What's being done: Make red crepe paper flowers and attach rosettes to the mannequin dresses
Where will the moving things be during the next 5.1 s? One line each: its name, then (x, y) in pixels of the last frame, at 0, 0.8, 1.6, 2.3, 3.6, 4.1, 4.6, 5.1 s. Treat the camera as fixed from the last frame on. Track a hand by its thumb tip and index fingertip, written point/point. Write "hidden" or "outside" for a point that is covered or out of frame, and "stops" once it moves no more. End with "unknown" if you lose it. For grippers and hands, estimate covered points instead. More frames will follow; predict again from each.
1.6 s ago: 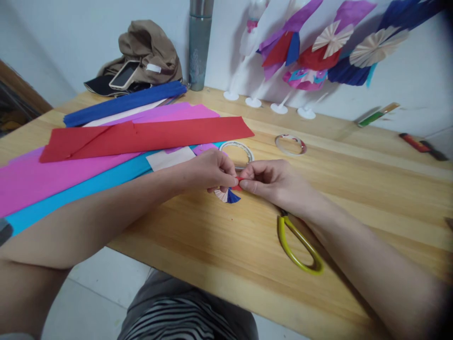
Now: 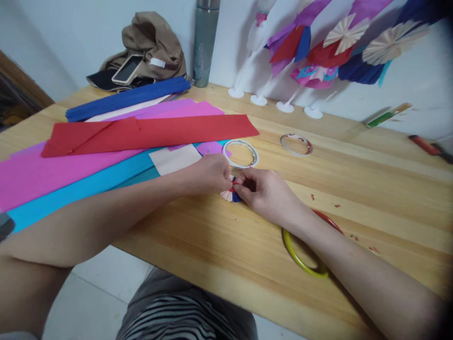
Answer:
blue and cream pleated paper rosette: (231, 194) (232, 192) (231, 191) (230, 190) (229, 187) (240, 167) (237, 172) (238, 173)
small red crepe paper flower: (233, 188) (234, 187) (232, 187) (231, 187) (234, 185) (244, 167) (241, 171) (241, 173)
left hand: (226, 185)/(217, 185) (225, 186)/(217, 186) (226, 186)/(217, 192) (223, 186)/(218, 192) (233, 173)/(220, 184) (240, 158)/(245, 167) (240, 163)/(242, 172) (235, 164)/(242, 174)
right hand: (237, 187)/(238, 193) (242, 188)/(235, 197) (239, 191)/(229, 196) (238, 191)/(230, 198) (248, 183)/(245, 188) (256, 168)/(256, 174) (249, 171)/(250, 175) (255, 165)/(262, 170)

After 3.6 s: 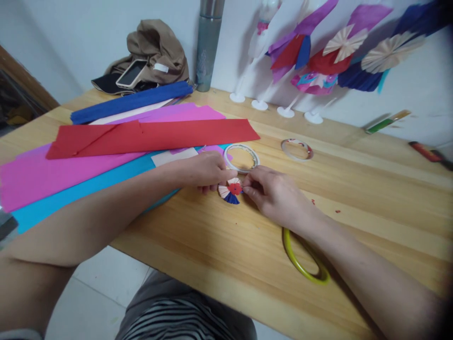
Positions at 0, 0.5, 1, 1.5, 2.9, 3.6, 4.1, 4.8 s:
blue and cream pleated paper rosette: (230, 191) (241, 172) (239, 177) (240, 177) (239, 183) (238, 185) (238, 184) (236, 190)
small red crepe paper flower: (235, 189) (245, 171) (242, 175) (242, 177) (242, 183) (241, 186) (242, 184) (241, 189)
left hand: (234, 177)/(221, 188) (241, 162)/(246, 172) (241, 167)/(243, 176) (236, 168)/(243, 178) (241, 173)/(243, 184) (240, 176)/(244, 186) (238, 176)/(244, 184) (238, 178)/(239, 192)
right hand: (249, 187)/(246, 192) (256, 172)/(257, 178) (250, 175)/(251, 179) (256, 169)/(263, 174) (249, 180)/(252, 187) (248, 182)/(249, 185) (248, 182)/(250, 191) (247, 185)/(248, 190)

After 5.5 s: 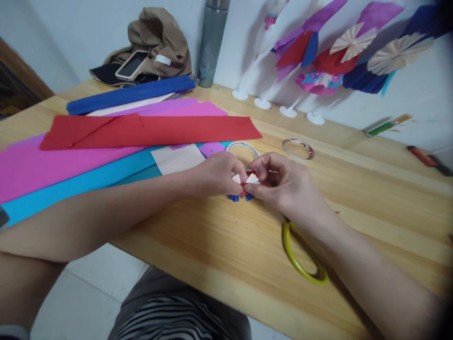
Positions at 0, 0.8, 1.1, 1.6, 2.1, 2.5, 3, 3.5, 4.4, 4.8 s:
blue and cream pleated paper rosette: (243, 187) (245, 184) (249, 183) (250, 177) (249, 182) (250, 177) (248, 177) (247, 166) (247, 179) (248, 178)
small red crepe paper flower: (243, 190) (248, 182) (250, 182) (251, 178) (248, 183) (250, 178) (251, 178) (249, 166) (249, 182) (251, 181)
left hand: (239, 190)/(248, 193) (246, 187)/(249, 185) (251, 183)/(252, 185) (256, 163)/(245, 184) (245, 176)/(238, 191) (260, 166)/(254, 179) (252, 184)/(248, 185) (253, 171)/(251, 170) (247, 184)/(248, 184) (250, 184)/(249, 183)
right hand: (243, 184)/(251, 171) (240, 190)/(247, 175) (243, 187)/(253, 172) (249, 181)/(254, 159) (246, 183)/(247, 160) (247, 178)/(251, 154) (247, 182)/(246, 161) (244, 176)/(257, 187) (244, 175)/(253, 183) (256, 165)/(261, 185)

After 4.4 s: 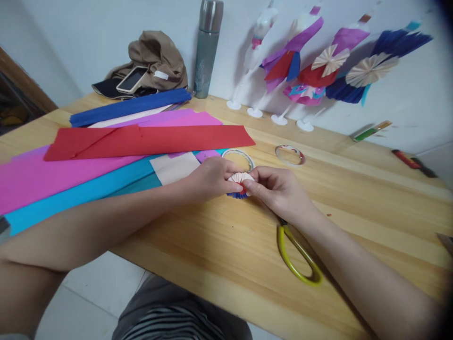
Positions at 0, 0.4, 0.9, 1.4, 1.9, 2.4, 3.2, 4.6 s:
blue and cream pleated paper rosette: (241, 185) (242, 184) (242, 183) (245, 178) (242, 173) (235, 152) (230, 141) (242, 167)
small red crepe paper flower: (243, 188) (245, 187) (244, 183) (248, 178) (244, 173) (236, 152) (233, 141) (244, 168)
left hand: (241, 190)/(243, 190) (244, 190)/(243, 189) (247, 184)/(246, 184) (252, 182)/(249, 183) (250, 173)/(246, 177) (237, 151)/(239, 157) (230, 141)/(232, 147) (246, 168)/(243, 171)
right hand: (237, 182)/(247, 189) (248, 172)/(254, 191) (240, 183)/(250, 189) (243, 177)/(251, 183) (254, 171)/(260, 177) (266, 171)/(264, 175) (297, 164)/(286, 166) (302, 166)/(295, 165)

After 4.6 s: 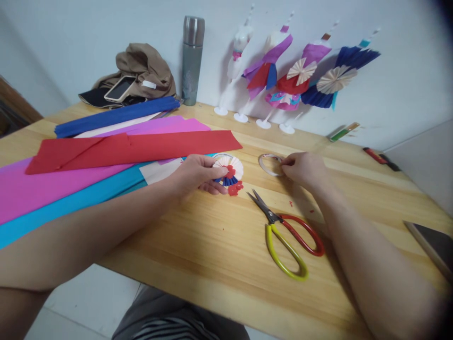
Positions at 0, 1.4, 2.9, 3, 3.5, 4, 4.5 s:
blue and cream pleated paper rosette: (229, 171) (231, 180) (233, 189) (233, 191) (232, 191) (233, 185) (230, 184)
small red crepe paper flower: (230, 172) (232, 181) (235, 189) (235, 191) (234, 191) (233, 186) (231, 184)
left hand: (232, 172)/(229, 175) (238, 176)/(232, 183) (238, 188)/(237, 197) (238, 189)/(239, 199) (235, 185)/(238, 196) (233, 179)/(236, 189) (236, 183)/(234, 188)
right hand: (286, 167)/(280, 166) (281, 158)/(279, 163) (224, 193)/(243, 190) (225, 196)/(244, 189) (227, 196)/(243, 184) (240, 170)/(237, 174) (238, 172)/(238, 187)

